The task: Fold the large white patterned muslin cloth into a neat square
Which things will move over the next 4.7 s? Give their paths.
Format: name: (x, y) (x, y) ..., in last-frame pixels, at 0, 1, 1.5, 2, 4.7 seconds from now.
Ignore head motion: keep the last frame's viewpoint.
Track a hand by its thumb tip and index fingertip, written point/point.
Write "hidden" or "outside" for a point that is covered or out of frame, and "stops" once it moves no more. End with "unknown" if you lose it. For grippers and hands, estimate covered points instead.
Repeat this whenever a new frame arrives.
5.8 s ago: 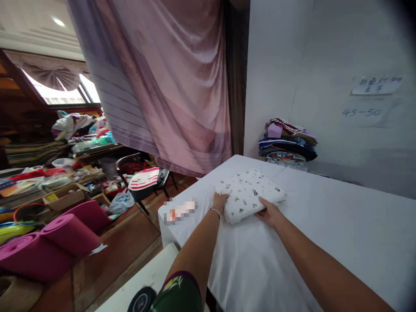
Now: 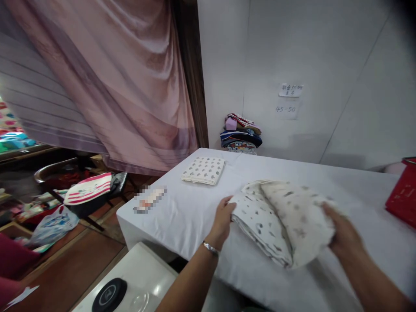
large white patterned muslin cloth: (283, 221) (315, 178) (324, 203) (291, 244) (278, 228)
left hand: (237, 206)/(235, 200) (205, 112)/(209, 104) (213, 113)/(216, 107) (235, 180)/(235, 178) (209, 204)/(219, 203)

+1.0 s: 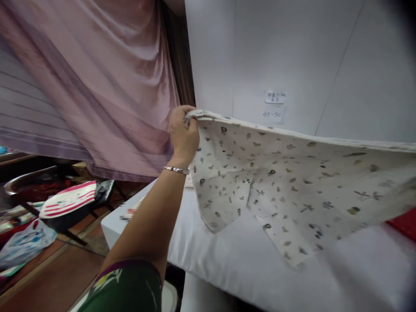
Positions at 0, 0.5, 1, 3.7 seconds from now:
large white patterned muslin cloth: (289, 178) (299, 199) (278, 242) (261, 226)
left hand: (191, 119)/(195, 112) (199, 120)/(203, 114) (224, 183)/(226, 180) (196, 206)/(206, 205)

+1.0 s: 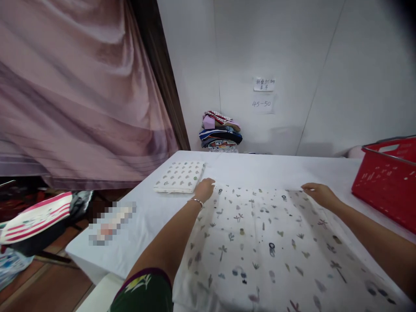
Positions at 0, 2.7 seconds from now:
large white patterned muslin cloth: (273, 247) (252, 246)
left hand: (213, 185)/(214, 182) (164, 236)/(183, 228)
right hand: (304, 190)/(301, 190) (259, 143)/(256, 136)

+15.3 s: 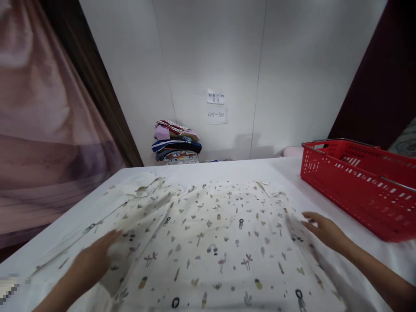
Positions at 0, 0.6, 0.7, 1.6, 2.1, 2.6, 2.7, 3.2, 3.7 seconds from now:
large white patterned muslin cloth: hidden (193, 234) (194, 233) (194, 241) (192, 246) (194, 241) stops
right hand: (302, 221)/(300, 215) (263, 203)/(264, 208) (261, 213)/(261, 216) (260, 222)/(253, 207) (261, 212)/(261, 215) (244, 248)/(234, 244) (246, 246)/(237, 243) (247, 252)/(235, 242) (248, 256)/(235, 244)

